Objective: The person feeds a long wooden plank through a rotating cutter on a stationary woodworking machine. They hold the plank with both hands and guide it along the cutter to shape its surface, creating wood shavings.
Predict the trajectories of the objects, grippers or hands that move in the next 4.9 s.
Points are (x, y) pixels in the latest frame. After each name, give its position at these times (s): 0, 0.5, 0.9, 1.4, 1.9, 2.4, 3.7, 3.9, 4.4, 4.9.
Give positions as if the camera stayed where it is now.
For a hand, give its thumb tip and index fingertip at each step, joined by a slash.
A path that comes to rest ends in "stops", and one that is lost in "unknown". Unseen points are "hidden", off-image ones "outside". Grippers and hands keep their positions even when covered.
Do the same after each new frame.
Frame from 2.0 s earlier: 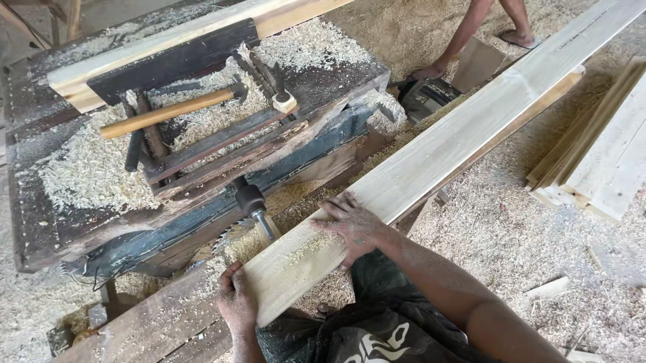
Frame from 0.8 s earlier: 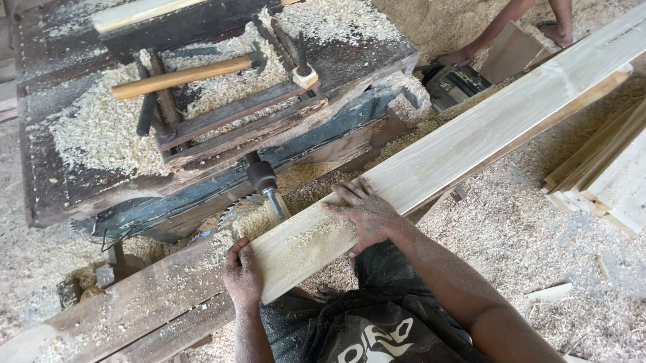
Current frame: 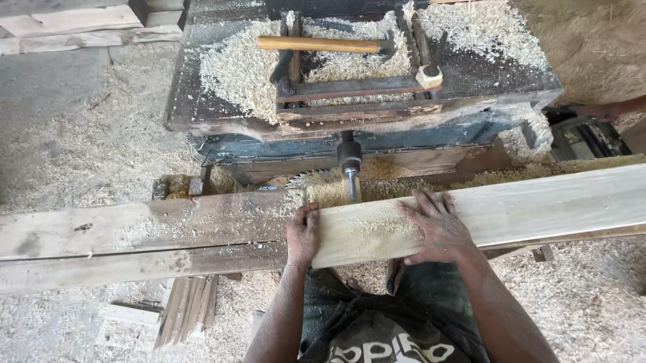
long pale wooden plank: (490, 215) (579, 203) (572, 206) (569, 204) (580, 197) (573, 195) (468, 220) (463, 221) (440, 186) (479, 207)
left hand: (317, 207)/(318, 203) (307, 212)/(309, 206) (312, 209)/(313, 203) (310, 210)/(311, 205) (313, 208)/(314, 202) (312, 211)/(312, 205) (319, 251)/(304, 236) (325, 258)/(300, 243) (320, 213)/(299, 186) (318, 216)/(307, 210)
right hand: (408, 267)/(399, 203) (404, 269)/(392, 200) (405, 271)/(393, 201) (405, 272)/(394, 203) (407, 269)/(396, 201) (404, 270)/(395, 203) (415, 285)/(411, 215) (418, 294)/(413, 222) (395, 258)/(390, 192) (399, 262)/(385, 198)

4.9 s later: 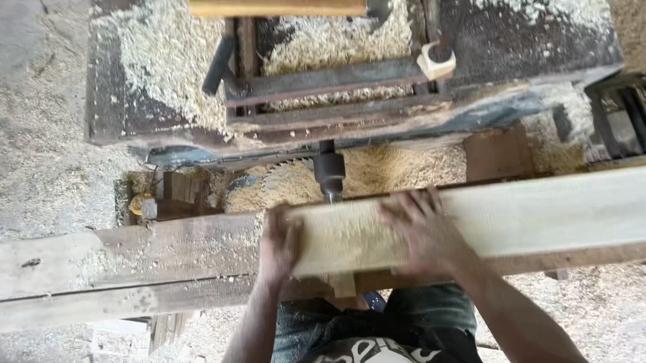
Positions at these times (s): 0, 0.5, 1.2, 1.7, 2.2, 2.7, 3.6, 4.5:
long pale wooden plank: (485, 220) (484, 217) (471, 215) (463, 248) (425, 227) (426, 240) (491, 223) (480, 260)
left hand: (298, 227)/(287, 215) (300, 223)/(289, 208) (296, 209)/(272, 186) (299, 282)/(279, 261) (298, 238)/(287, 222) (302, 255)/(282, 235) (298, 218)/(285, 202) (302, 248)/(293, 232)
right hand: (389, 281)/(374, 206) (387, 271)/(379, 204) (393, 267)/(381, 203) (399, 310)/(392, 250) (394, 276)/(388, 219) (404, 307)/(395, 242) (397, 281)/(378, 215) (387, 313)/(377, 240)

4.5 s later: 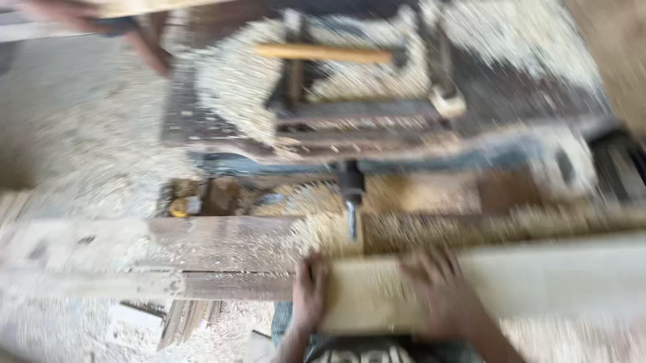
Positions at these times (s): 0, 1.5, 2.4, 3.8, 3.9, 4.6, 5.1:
long pale wooden plank: (495, 282) (426, 245) (426, 249) (419, 247) (413, 249) (428, 272) (429, 247)
left hand: (323, 258)/(316, 243) (329, 233)/(313, 217) (327, 237)/(315, 224) (335, 237)/(328, 228) (332, 231)/(328, 226) (338, 267)/(325, 256) (337, 216)/(332, 210)
right hand: (400, 329)/(395, 254) (408, 296)/(406, 240) (410, 303)/(406, 239) (419, 295)/(411, 237) (421, 297)/(409, 239) (436, 334)/(422, 280) (418, 298)/(408, 229)

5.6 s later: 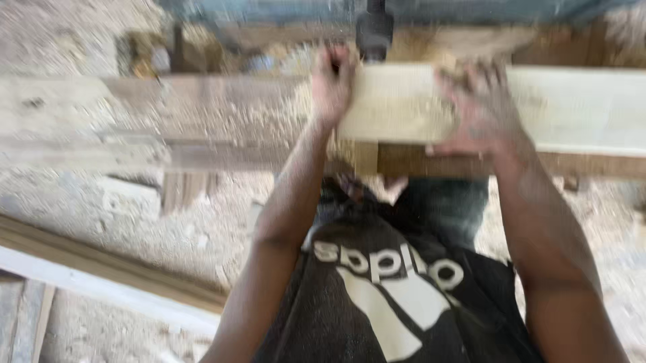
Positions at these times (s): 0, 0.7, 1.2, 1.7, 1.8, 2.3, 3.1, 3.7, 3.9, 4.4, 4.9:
long pale wooden plank: (525, 109) (464, 163) (448, 119) (472, 109) (514, 149) (541, 154) (540, 151) (535, 152) (535, 152) (488, 156) (423, 137)
left hand: (351, 46)/(349, 52) (347, 184)/(336, 154) (353, 121)/(338, 86) (365, 73)/(357, 64) (364, 104)/(354, 96) (273, 117)/(273, 102) (210, 101)/(193, 82) (210, 101)/(191, 84) (210, 100)/(190, 82) (222, 104)/(188, 83) (201, 106)/(182, 88)
right hand: (423, 158)/(431, 66) (427, 221)/(435, 163) (439, 185)/(443, 112) (423, 160)/(442, 72) (429, 193)/(437, 108) (422, 194)/(439, 116) (426, 194)/(441, 117) (425, 193)/(443, 116) (426, 192)/(443, 116) (427, 187)/(445, 114) (427, 176)/(432, 107)

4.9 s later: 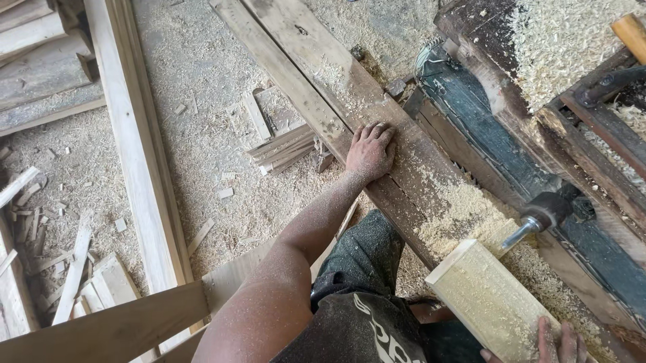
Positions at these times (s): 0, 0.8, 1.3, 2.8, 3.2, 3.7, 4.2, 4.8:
long pale wooden plank: (510, 313) (531, 340) outside outside outside outside outside outside
right hand: (484, 342)/(539, 300) (479, 344)/(539, 307) (477, 348)/(539, 312) (472, 354)/(541, 315) stops

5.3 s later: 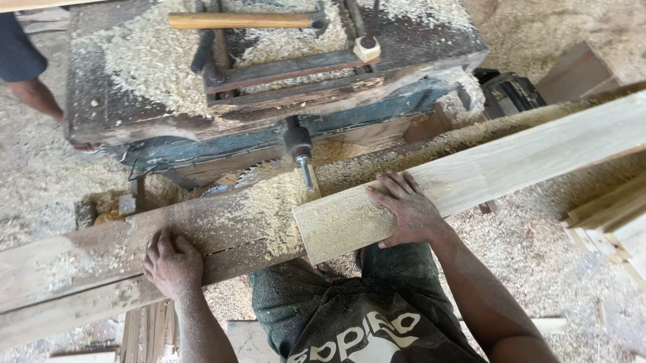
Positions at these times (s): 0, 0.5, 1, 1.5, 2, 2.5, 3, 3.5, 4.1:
long pale wooden plank: (474, 177) (482, 175) (482, 175) (476, 173) (472, 174) (427, 195) (399, 195) (400, 191) (401, 189)
right hand: (381, 252)/(368, 188) (380, 253)/(368, 189) (381, 254)/(369, 190) (381, 253)/(369, 189) (382, 251)/(367, 187) (385, 242)/(370, 184) (381, 238)/(369, 179) (385, 234)/(376, 178) (385, 235)/(374, 177)

